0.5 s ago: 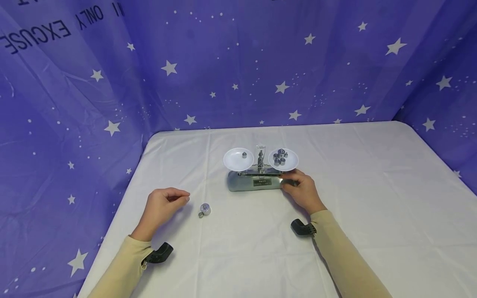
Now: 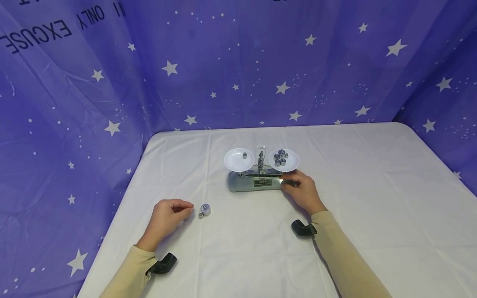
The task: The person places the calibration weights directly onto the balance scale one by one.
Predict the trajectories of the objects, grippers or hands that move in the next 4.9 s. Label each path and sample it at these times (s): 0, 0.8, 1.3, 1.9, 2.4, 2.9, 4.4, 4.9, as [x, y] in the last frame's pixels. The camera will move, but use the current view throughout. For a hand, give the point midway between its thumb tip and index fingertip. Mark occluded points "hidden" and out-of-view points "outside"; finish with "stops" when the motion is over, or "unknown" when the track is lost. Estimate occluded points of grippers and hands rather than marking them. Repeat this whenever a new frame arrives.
small metal calibration weight: [201, 215] [201, 215] [201, 215] [202, 215] [202, 215] [200, 214] [199, 188] [208, 167]
left hand: [189, 209] [195, 213] [197, 214] [199, 216] [199, 216] [195, 213] [196, 187] [206, 166]

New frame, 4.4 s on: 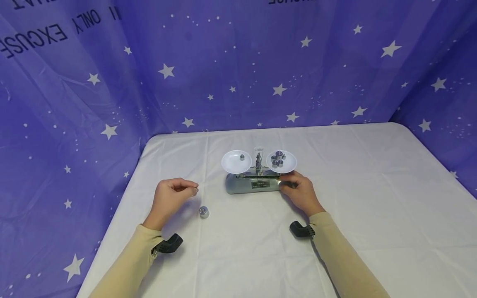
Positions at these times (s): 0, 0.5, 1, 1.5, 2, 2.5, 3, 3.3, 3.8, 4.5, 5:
small metal calibration weight: [197, 190] [205, 169] [225, 158] [238, 158] hidden hidden hidden [245, 162] stops
left hand: [194, 190] [203, 168] [224, 155] [236, 153] [242, 158] [245, 159] [245, 159] [240, 156] [207, 169] [193, 205] [200, 210]

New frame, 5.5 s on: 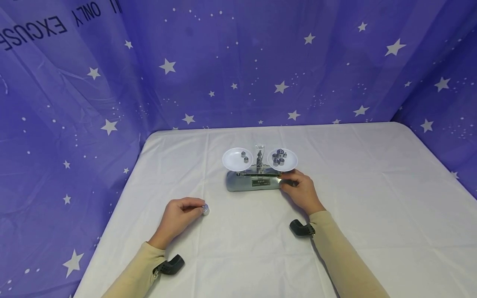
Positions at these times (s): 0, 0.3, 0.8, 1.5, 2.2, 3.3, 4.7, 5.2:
large metal calibration weight: [205, 209] [206, 209] [208, 207] [208, 203] [205, 188] [215, 158] [237, 156] [238, 157]
left hand: [203, 208] [205, 209] [205, 206] [205, 201] [203, 185] [212, 153] [236, 151] [237, 152]

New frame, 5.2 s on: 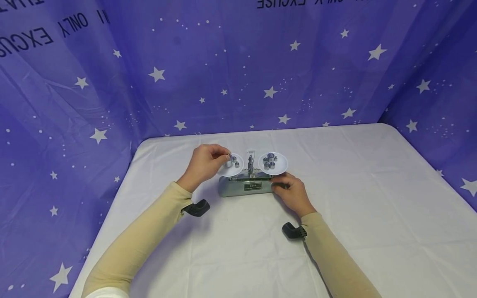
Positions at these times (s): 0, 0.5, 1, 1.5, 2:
left hand: [228, 156] [227, 156] [226, 156] [221, 156] [214, 159]

